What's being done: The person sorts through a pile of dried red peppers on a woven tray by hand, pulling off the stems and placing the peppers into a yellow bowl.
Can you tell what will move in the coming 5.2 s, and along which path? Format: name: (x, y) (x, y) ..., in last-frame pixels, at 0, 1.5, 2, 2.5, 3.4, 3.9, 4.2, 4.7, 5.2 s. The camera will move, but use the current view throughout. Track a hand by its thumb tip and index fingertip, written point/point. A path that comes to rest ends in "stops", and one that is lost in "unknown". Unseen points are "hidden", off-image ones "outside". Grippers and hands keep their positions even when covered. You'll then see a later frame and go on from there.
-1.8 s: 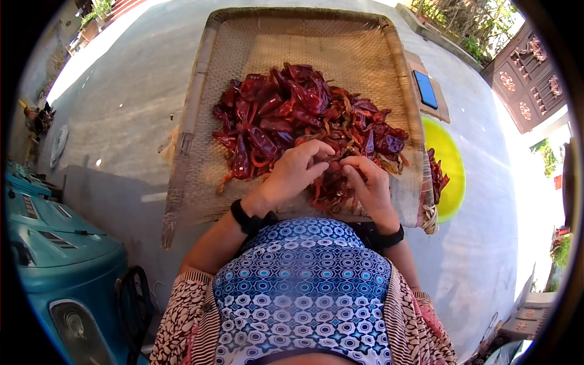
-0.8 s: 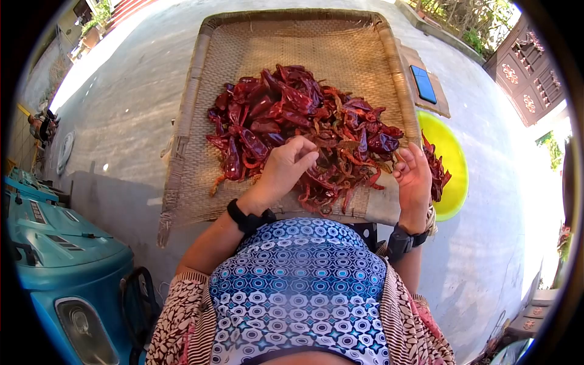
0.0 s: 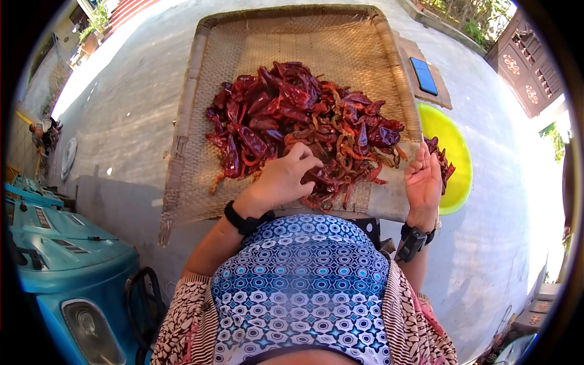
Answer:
long dark red dried pepper: hidden (274, 135) (306, 153) (320, 164) (443, 152) hidden hidden hidden hidden
broad dried red pepper: hidden hidden hidden hidden hidden (318, 164) (322, 168) (451, 137) hidden
left hand: (313, 181)/(316, 167) (269, 139)/(270, 127) (310, 157)/(310, 144) (306, 152)/(312, 150) (262, 154)/(266, 138) (311, 161)/(325, 157) (306, 153)/(325, 155) (241, 141)/(230, 121) (240, 158)/(236, 128)
right hand: (434, 153)/(423, 143) (381, 156)/(375, 151) (347, 172)/(347, 152) (334, 179)/(329, 182) (443, 157)/(434, 145) (345, 174)/(346, 151) (334, 182)/(329, 168) (432, 147)/(425, 136) (338, 208)/(341, 207)

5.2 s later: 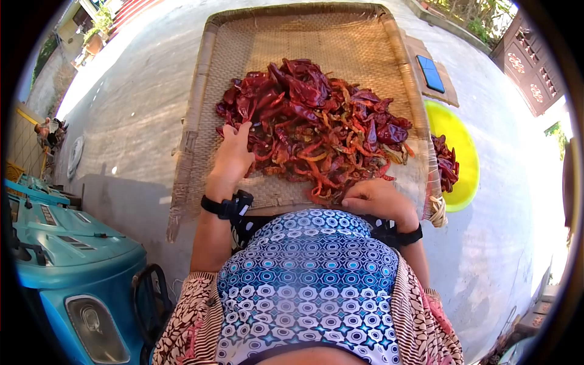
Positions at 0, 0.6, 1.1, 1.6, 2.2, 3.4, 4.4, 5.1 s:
large glossy maroon dried pepper: hidden (282, 155) (299, 158) (315, 179) (336, 159) hidden hidden hidden
left hand: (251, 154)/(247, 124) (283, 154)/(287, 130) (300, 149)/(303, 132) (322, 167)/(330, 150) (323, 166)/(329, 151) (319, 172)/(327, 164) (317, 169)/(323, 164) (314, 168)/(322, 164)
right hand: (348, 203)/(351, 202) (329, 188)/(320, 183) (329, 182)/(322, 171) (344, 159)/(335, 163) (365, 152)/(357, 153) (356, 151)/(357, 133) (357, 155)/(353, 147) (411, 144)/(403, 138)

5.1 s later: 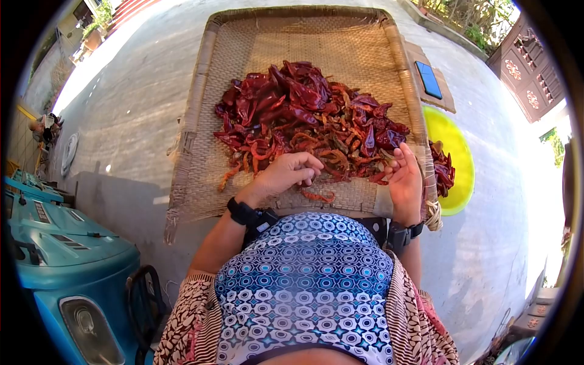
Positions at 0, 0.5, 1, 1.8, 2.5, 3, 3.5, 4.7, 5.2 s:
right hand: (409, 150)/(401, 144) (352, 161)/(350, 150) (352, 161)/(349, 156) stops

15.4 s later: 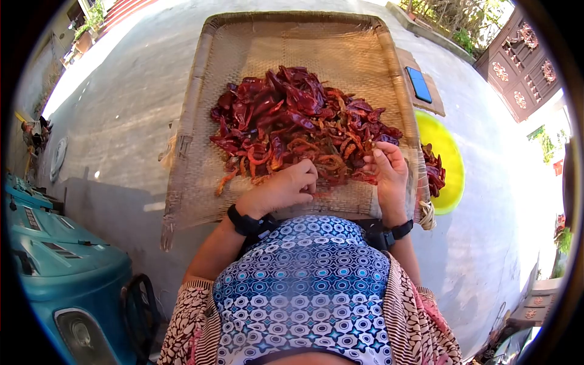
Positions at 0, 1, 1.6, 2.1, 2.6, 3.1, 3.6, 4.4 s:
short dried red pepper: hidden (372, 160) (399, 138) hidden hidden hidden hidden hidden
dark red dried pepper: hidden hidden hidden (354, 150) (356, 137) (459, 142) hidden hidden
wide purple-red dried pepper: (388, 139) (388, 139) (388, 139) (388, 139) (388, 139) (388, 139) (396, 153) (440, 132)
left hand: (312, 200)/(311, 193) (315, 185)/(317, 177) (294, 124)/(298, 117) (345, 156)/(340, 150) (351, 143)/(348, 138) (341, 128)/(343, 122) (340, 133)/(345, 122) (356, 139)/(363, 132)
right hand: (378, 151)/(377, 145) (365, 163)/(368, 152) (414, 148)/(414, 140) (365, 158)/(360, 149) (368, 137)/(364, 134) (444, 134)/(437, 127) (389, 152)/(393, 141) (445, 139)/(433, 134)

